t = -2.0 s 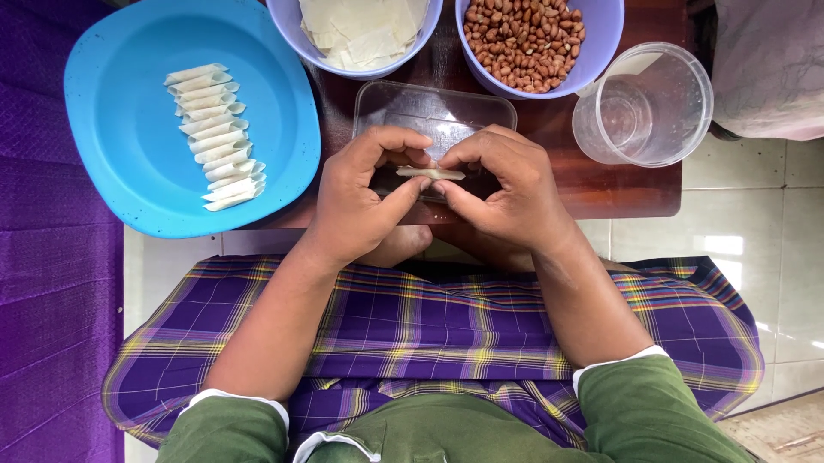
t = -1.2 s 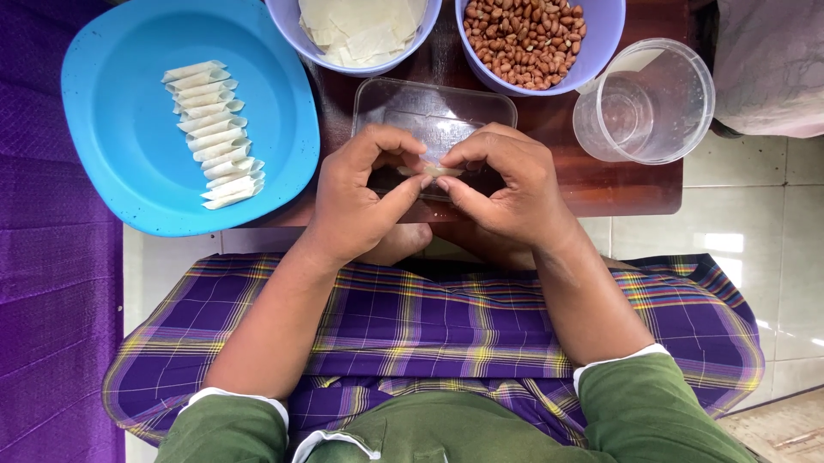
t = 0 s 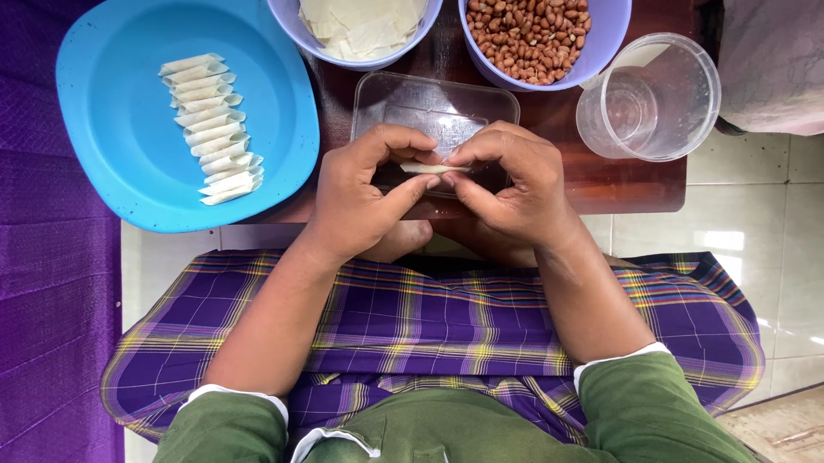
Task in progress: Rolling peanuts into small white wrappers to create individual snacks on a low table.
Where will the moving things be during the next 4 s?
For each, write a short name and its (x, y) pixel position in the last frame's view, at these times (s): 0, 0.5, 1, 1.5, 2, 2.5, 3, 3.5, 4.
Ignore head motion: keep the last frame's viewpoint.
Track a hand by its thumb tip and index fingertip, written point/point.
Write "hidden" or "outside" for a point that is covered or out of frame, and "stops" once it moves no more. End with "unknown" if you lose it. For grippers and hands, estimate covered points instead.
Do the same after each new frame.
left hand: (438, 178)/(433, 145) (437, 178)/(431, 145) (436, 177)/(425, 146) (438, 179)/(419, 145) (440, 180)/(418, 147) (436, 175)/(421, 148) (430, 171)/(420, 149) (428, 169)/(419, 152) (425, 166)/(418, 152)
right hand: (447, 168)/(451, 161) (443, 166)/(449, 174) (440, 173)/(440, 174) (438, 178)/(439, 178) (435, 179)/(445, 171) (436, 171)/(447, 165) stops

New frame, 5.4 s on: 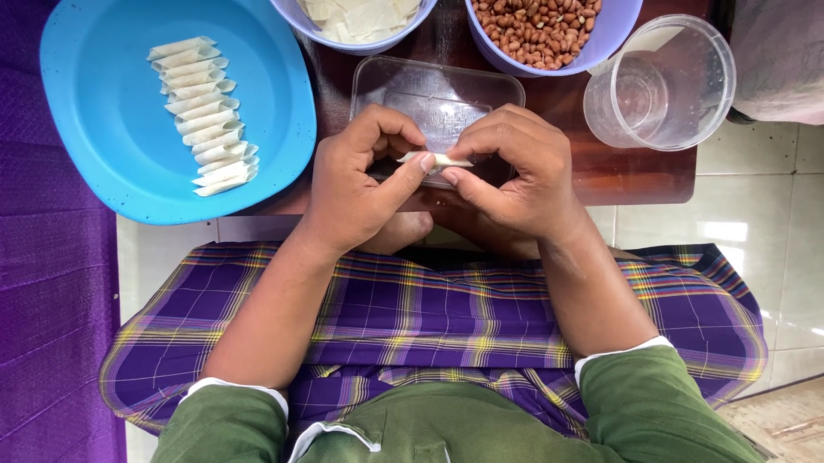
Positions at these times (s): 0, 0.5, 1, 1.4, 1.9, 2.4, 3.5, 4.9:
left hand: (429, 157)/(422, 142) (430, 156)/(422, 143) (431, 157)/(424, 142) (431, 157)/(424, 142) (430, 156)/(423, 141) (429, 157)/(422, 142) (429, 157)/(422, 146) (436, 174)/(439, 164)
right hand: (442, 167)/(453, 157) (446, 162)/(452, 159) (448, 160)/(452, 162) (449, 159)/(452, 162) (450, 157)/(453, 164) (447, 160)/(451, 160) (447, 163)/(453, 163) (453, 164)/(452, 174)

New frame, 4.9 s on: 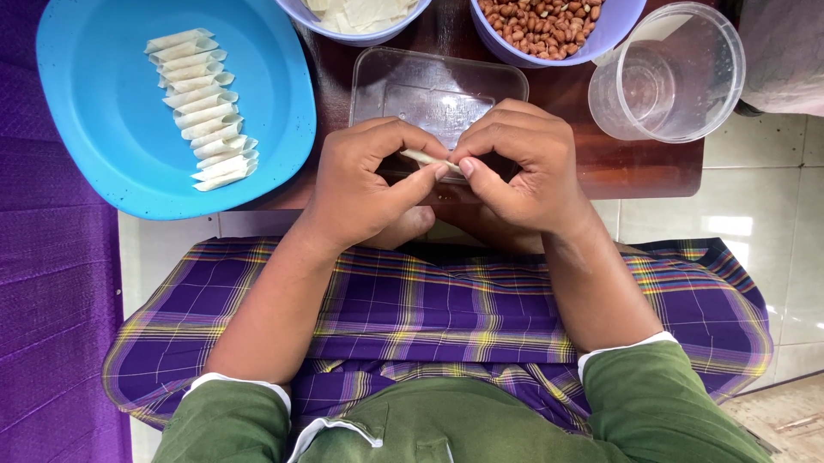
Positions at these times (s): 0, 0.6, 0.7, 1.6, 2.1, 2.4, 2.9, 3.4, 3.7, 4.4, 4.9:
white rolled peanut wrapper: (431, 161) (433, 167) (434, 167) (434, 166) (435, 168) (435, 167) (441, 152) (445, 156) (446, 154) (442, 285) (451, 421)
left hand: (441, 167)/(444, 157) (439, 175)/(447, 163) (438, 175)/(447, 163) (443, 176)/(448, 164) (443, 174)/(448, 166) (442, 173)/(449, 163) (437, 160)/(442, 147) (439, 165)/(450, 153) (438, 166)/(446, 146) (440, 284)/(431, 294) (451, 405)/(446, 443)
right hand: (458, 157)/(457, 167) (455, 167)/(462, 179) (455, 166)/(459, 180) (452, 165)/(462, 178) (455, 162)/(465, 175) (455, 163)/(463, 174) (450, 160)/(460, 149) (455, 157)/(454, 149) (452, 165)/(459, 149) (492, 325)/(527, 295) (459, 425)/(486, 418)

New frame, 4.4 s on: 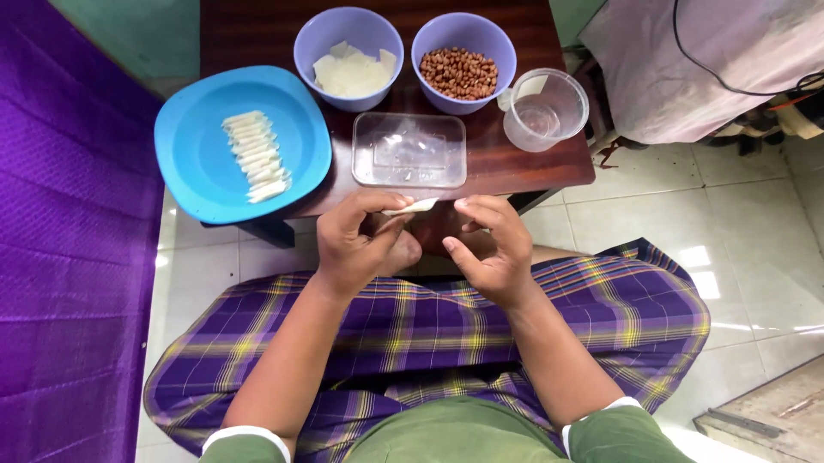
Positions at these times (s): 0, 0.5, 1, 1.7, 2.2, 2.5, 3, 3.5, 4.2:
white rolled peanut wrapper: (411, 207) (423, 254) (453, 363) (461, 399) (488, 414) (442, 400) (395, 289) (410, 268) (445, 212)
left hand: (411, 214)/(404, 207) (423, 256)/(419, 252) (447, 356)/(453, 365) (454, 384)/(457, 397) (483, 405)/(484, 423) (437, 393)/(433, 401) (391, 292)/(396, 281) (410, 275)/(418, 257) (439, 221)/(450, 205)
right hand: (446, 234)/(458, 204) (430, 265)/(439, 240) (461, 359)/(469, 365) (471, 410)/(474, 415) (493, 422)/(499, 421) (449, 401)/(459, 398) (397, 281)/(407, 284) (416, 261)/(422, 264) (456, 210)/(462, 206)

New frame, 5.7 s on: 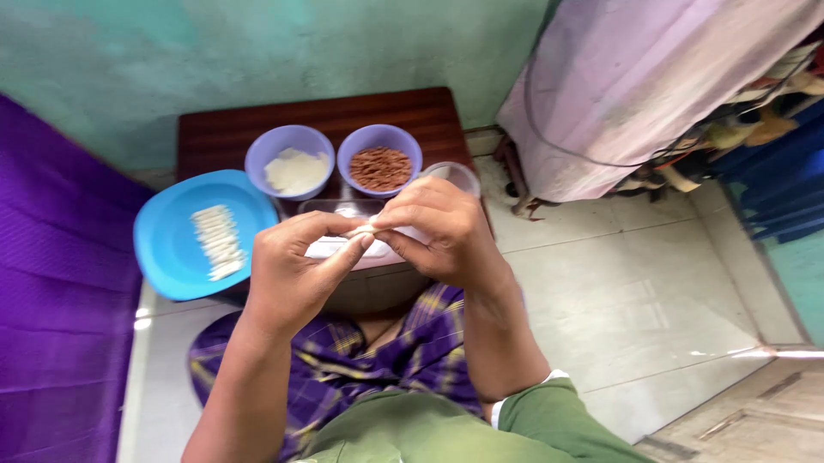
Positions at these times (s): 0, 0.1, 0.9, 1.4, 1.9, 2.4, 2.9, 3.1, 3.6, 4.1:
white rolled peanut wrapper: (364, 231) (333, 234) (220, 238) (209, 258) (217, 267) (227, 270) (254, 225) (230, 229) (216, 228) (237, 239)
blue plastic plate: (207, 234) (207, 234) (207, 234) (207, 234) (207, 234) (207, 234) (207, 234) (159, 238) (173, 245) (182, 251)
left hand: (363, 240)/(364, 228) (332, 248)/(330, 231) (160, 273)/(154, 259) (186, 274)/(176, 254) (220, 278)/(211, 261) (231, 276)/(225, 263) (195, 275)/(159, 241) (192, 268)/(159, 236) (193, 267)/(165, 236) (203, 273)/(174, 234)
right hand: (375, 223)/(379, 226) (344, 230)/(346, 229) (228, 245)/(230, 238) (225, 263)/(221, 256) (225, 268)/(220, 263) (234, 270)/(230, 266) (258, 229)/(259, 230) (232, 234)/(236, 235) (214, 232)/(222, 234) (234, 247)/(238, 240)

